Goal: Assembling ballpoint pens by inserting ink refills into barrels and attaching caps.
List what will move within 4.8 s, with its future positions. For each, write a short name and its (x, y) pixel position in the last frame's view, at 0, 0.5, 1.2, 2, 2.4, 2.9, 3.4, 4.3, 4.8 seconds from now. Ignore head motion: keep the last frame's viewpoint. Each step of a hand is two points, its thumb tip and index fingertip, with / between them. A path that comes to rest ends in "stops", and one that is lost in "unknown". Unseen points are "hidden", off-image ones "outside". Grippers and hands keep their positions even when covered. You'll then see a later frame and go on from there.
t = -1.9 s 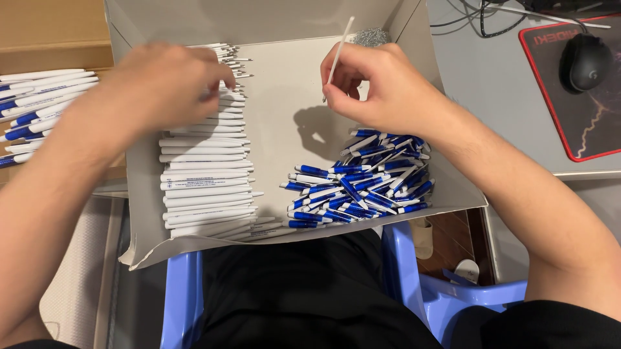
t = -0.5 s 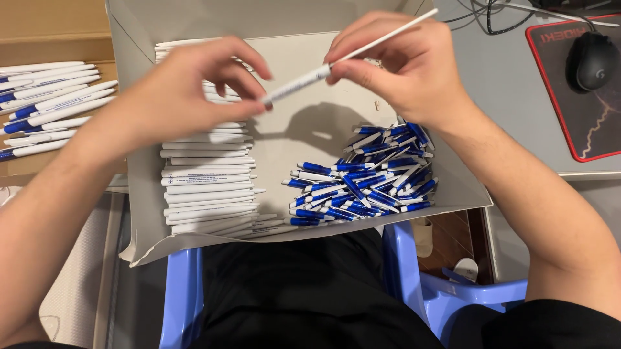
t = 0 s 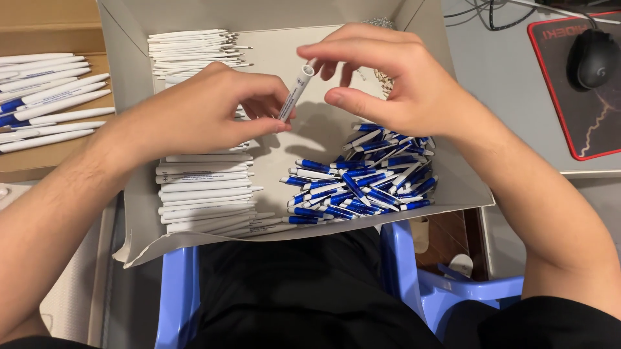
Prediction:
thin white ink refill: (326, 29) (271, 25) (277, 14) hidden hidden hidden hidden hidden hidden
white pen barrel: (296, 93) (268, 69) (258, 55) (262, 54) (267, 60) (267, 64) (268, 68) (286, 88) (282, 80)
blue pen cap with white clip: hidden hidden (314, 81) (284, 105) (287, 106) (291, 101) (286, 104) (294, 116) (293, 120)
left hand: (286, 129)/(284, 126) (260, 107)/(275, 100) (279, 105)/(257, 88) (271, 108)/(247, 91) (275, 111)/(250, 93) (285, 118)/(252, 97) (287, 126)/(253, 102) (287, 132)/(274, 109) (287, 127)/(269, 112)
right hand: (325, 91)/(302, 55) (364, 123)/(364, 129) (300, 99)/(304, 77) (378, 94)/(380, 101) (365, 85)/(363, 92) (299, 88)/(306, 87) (295, 101)/(296, 96) (296, 123)/(286, 105) (293, 121)/(292, 111)

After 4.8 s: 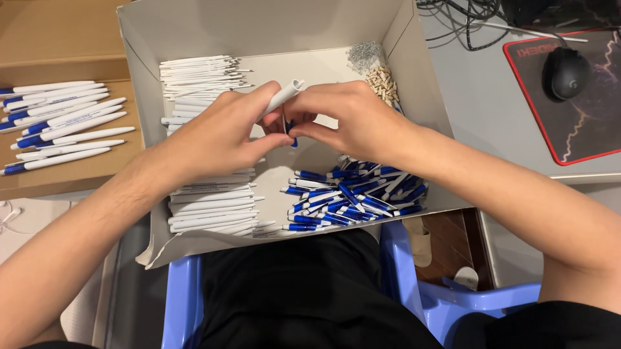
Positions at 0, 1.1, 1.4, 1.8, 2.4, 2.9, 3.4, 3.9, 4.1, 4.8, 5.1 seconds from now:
white pen barrel: (280, 98) (296, 113) (292, 102) (290, 98) (281, 92) (273, 87) (258, 67) (286, 122) (292, 128) (295, 134) (295, 134)
blue pen cap with white clip: (290, 132) (291, 120) (291, 117) (290, 113) (289, 111) (286, 116) (314, 85) (340, 117) (334, 125) stops
left hand: (286, 139)/(269, 126) (281, 130)/(283, 120) (279, 128)/(280, 118) (280, 124)/(276, 115) (277, 122)/(270, 113) (278, 119)/(266, 111) (276, 95)/(242, 100) (277, 130)/(276, 131) (281, 137)/(281, 137) (284, 140)/(286, 145) (283, 140)/(288, 144)
right hand: (291, 133)/(289, 124) (299, 114)/(295, 104) (303, 107)/(295, 99) (299, 106)/(293, 99) (292, 124)/(296, 109) (296, 111)/(287, 105) (308, 103)/(306, 85) (337, 127)/(329, 121) (332, 134)/(324, 126) stops

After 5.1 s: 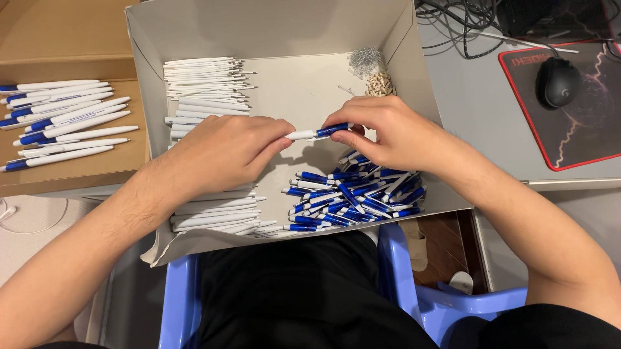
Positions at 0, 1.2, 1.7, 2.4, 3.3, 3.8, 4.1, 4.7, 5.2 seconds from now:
white pen barrel: (297, 135) (311, 136) (308, 138) (298, 113) (285, 100) (287, 85) (282, 81) (274, 74) (269, 85)
blue pen cap with white clip: (334, 130) (337, 136) (327, 137) (327, 114) (319, 102) (318, 74) (323, 70) (315, 72) (317, 84)
left hand: (285, 140)/(290, 145) (293, 140)/(320, 127) (295, 147)/(319, 129) (281, 123)/(303, 111) (275, 107)/(291, 92) (275, 91)/(291, 84) (276, 89)/(289, 80) (265, 81)/(281, 70) (260, 93)/(280, 82)
right hand: (333, 132)/(323, 129) (331, 144)/(325, 144) (336, 127)/(344, 156) (329, 119)/(324, 117) (332, 100)/(326, 113) (328, 74)/(311, 66) (325, 81)/(314, 70) (330, 82)/(312, 63) (332, 90)/(312, 82)

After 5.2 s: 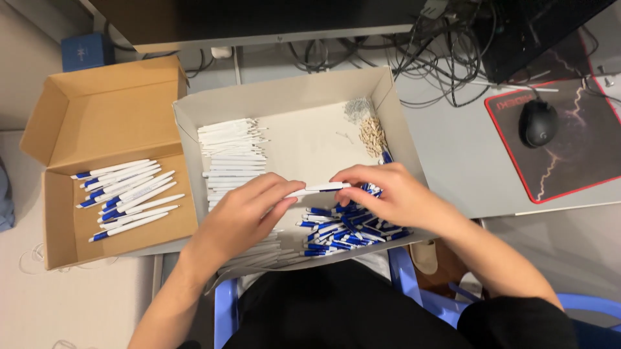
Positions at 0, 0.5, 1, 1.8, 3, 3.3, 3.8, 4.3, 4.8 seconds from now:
white pen barrel: (296, 193) (300, 186) (300, 193) (309, 200) (309, 196) (309, 198) (315, 202) stops
blue pen cap with white clip: (331, 187) (334, 185) (331, 188) (327, 199) (329, 195) (328, 197) (327, 202) stops
left hand: (290, 199)/(304, 189) (292, 194)/(304, 183) (297, 197)/(308, 187) (312, 201)/(315, 196) (307, 200)/(316, 191) (309, 202)/(317, 189) (313, 204)/(318, 198) (312, 207)/(319, 193) (310, 205)/(317, 201)
right hand: (343, 192)/(327, 185) (341, 190)/(326, 177) (337, 191)/(321, 186) (333, 195)/(330, 204) (330, 203)/(323, 199) (333, 200)/(325, 199) (332, 199)/(334, 212) (335, 200)/(331, 204) (334, 206)/(329, 201)

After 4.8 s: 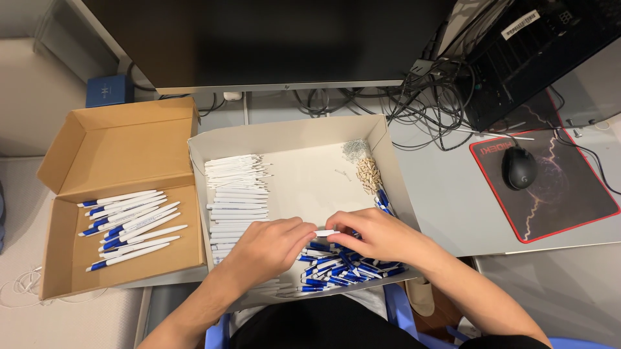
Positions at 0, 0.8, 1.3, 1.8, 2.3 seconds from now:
left hand: (311, 235)/(316, 232) (311, 243)/(317, 233) (308, 236)/(322, 228) (311, 242)/(321, 233) (314, 248)/(322, 230)
right hand: (333, 237)/(328, 232) (332, 234)/(334, 238) (333, 237)/(329, 231) (332, 238)/(330, 236) (332, 237)/(349, 243)

